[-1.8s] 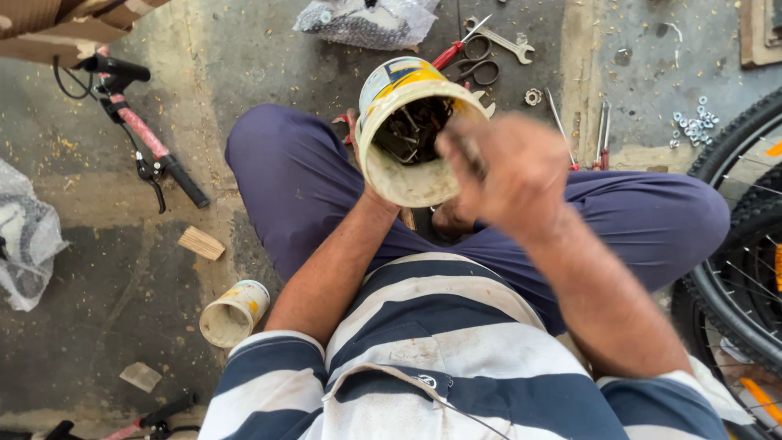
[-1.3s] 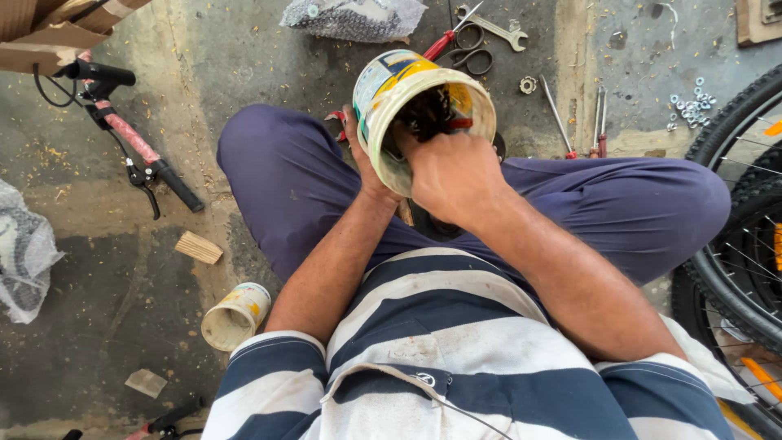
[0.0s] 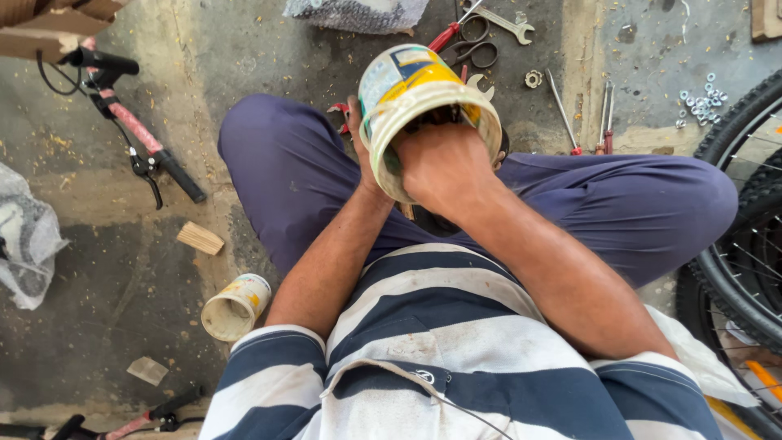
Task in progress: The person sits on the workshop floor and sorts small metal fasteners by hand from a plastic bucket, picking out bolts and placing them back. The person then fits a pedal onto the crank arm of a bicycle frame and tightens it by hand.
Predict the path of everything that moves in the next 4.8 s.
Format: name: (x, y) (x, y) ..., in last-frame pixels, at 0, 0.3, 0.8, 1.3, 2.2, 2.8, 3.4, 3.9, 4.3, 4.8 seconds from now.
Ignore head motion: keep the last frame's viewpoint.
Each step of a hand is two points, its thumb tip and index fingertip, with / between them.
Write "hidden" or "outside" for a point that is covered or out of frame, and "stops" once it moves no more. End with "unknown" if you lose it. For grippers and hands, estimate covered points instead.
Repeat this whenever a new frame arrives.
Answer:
white and yellow plastic bucket of fasteners: (428, 120) (429, 117) (437, 115) (422, 109) (429, 111) (431, 112) (439, 116) (441, 116) (443, 117) (450, 117)
left hand: (349, 101)/(408, 86) (348, 99)/(403, 86) (355, 100)/(411, 82) (341, 99)/(392, 74) (354, 97)/(408, 80) (355, 97)/(405, 82) (363, 96)/(419, 86) (362, 96)/(418, 84) (365, 96)/(419, 85) (373, 97)/(425, 86)
right hand: (407, 157)/(410, 152) (428, 168)/(430, 164) (435, 137)/(442, 134) (462, 125)/(504, 96) (419, 132)/(424, 119) (410, 183)/(418, 165) (420, 146)/(420, 131) (427, 172)/(433, 158) (430, 163)/(431, 148) (428, 114)/(423, 98)

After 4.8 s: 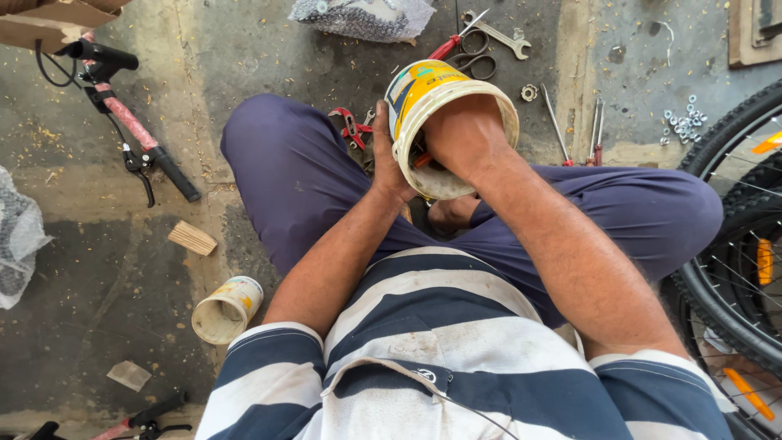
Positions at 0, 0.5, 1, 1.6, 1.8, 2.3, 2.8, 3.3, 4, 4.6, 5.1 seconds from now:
white and yellow plastic bucket of fasteners: (450, 127) (450, 126) (449, 129) (270, 238) (214, 272) (199, 316) (191, 287) (202, 293) (220, 235) (271, 200) (246, 262)
small yellow and red tube: hidden hidden hidden (434, 187) (434, 187) (434, 187) (439, 180) (445, 187) (456, 146) (285, 185) (304, 371)
right hand: (429, 123)/(424, 107) (434, 136)/(445, 126) (531, 140)/(531, 136) (441, 58)/(456, 72) (428, 121)/(433, 104) (443, 166)/(452, 165) (448, 163)/(454, 161) (445, 164)/(452, 162) (473, 145)/(481, 124) (329, 183)/(331, 173) unknown

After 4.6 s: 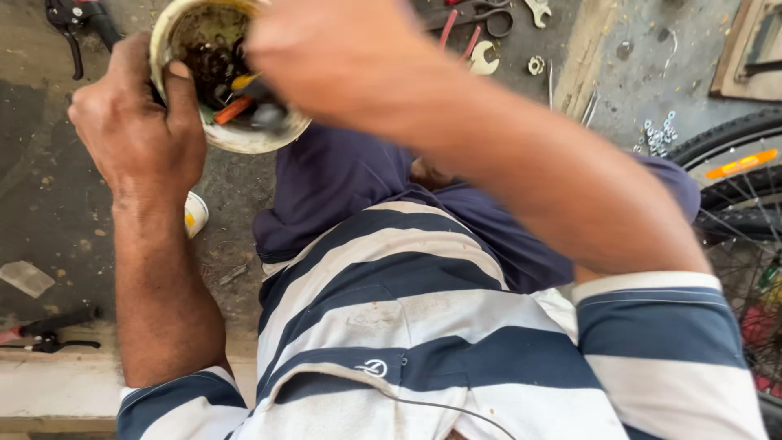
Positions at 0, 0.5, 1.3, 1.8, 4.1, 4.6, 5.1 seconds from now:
white and yellow plastic bucket of fasteners: (232, 71) (185, 148) (225, 314) (227, 307) (188, 327) stops
small yellow and red tube: (248, 86) (224, 300) stops
small oil bottle with green cap: (204, 341) (204, 341) (204, 341) (204, 341) (204, 341) (192, 357) (179, 375)
left hand: (163, 73)/(158, 52) (138, 173)/(124, 164) (209, 332)/(180, 319) (217, 316)/(186, 309) (142, 332)/(137, 330) (198, 333)/(181, 323) (201, 391)/(191, 382)

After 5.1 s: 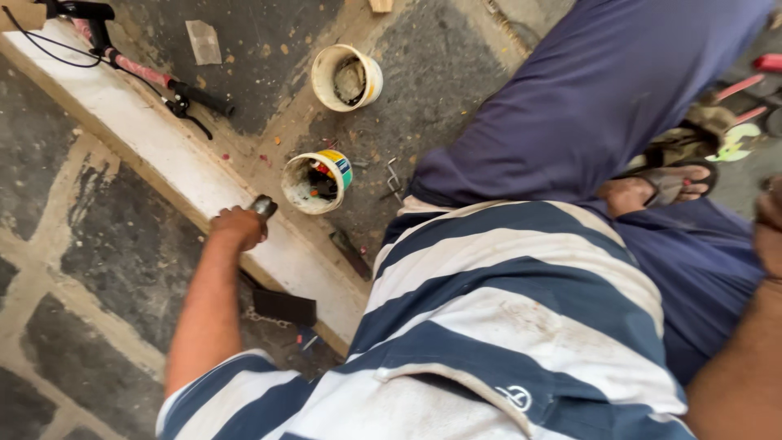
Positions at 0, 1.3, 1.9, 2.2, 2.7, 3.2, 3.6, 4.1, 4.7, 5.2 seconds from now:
small silver bolt: hidden (756, 169) outside hidden hidden hidden hidden hidden hidden hidden
left hand: (265, 236)/(259, 223) (759, 174)/outside outside unknown

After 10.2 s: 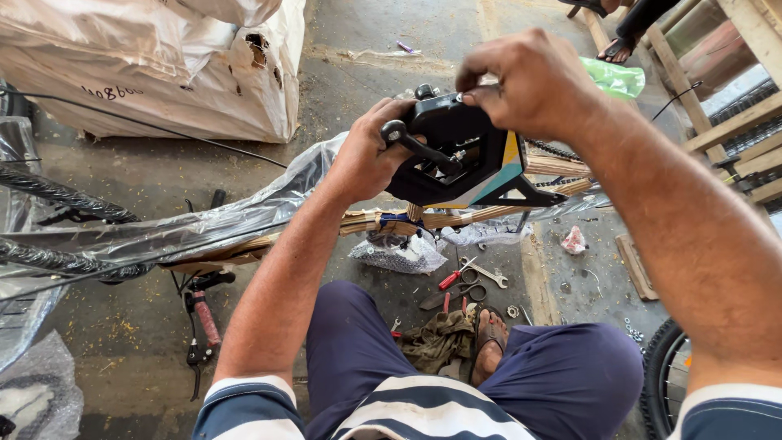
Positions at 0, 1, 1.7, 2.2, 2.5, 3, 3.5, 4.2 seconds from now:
black chain guard with teal and yellow stripe: (457, 152) (453, 154) (452, 154) (453, 155) (452, 154) (451, 202) stops
small silver bolt: (459, 98) hidden hidden hidden hidden (425, 305) (421, 301) (416, 295)
left hand: (421, 145)/(418, 105) (422, 143)/(420, 106) (421, 144)/(421, 105) (421, 144)/(419, 104) (399, 148)/(401, 102) (414, 299)/(414, 282) (416, 321)/(422, 309) (401, 294)/(403, 284)
right hand: (469, 96)/(462, 91) (446, 99)/(468, 85) (446, 98)/(466, 85) (454, 96)/(474, 86) (448, 95)/(478, 80) (472, 264)/(420, 277) (457, 278)/(410, 281) (425, 295)/(424, 291)

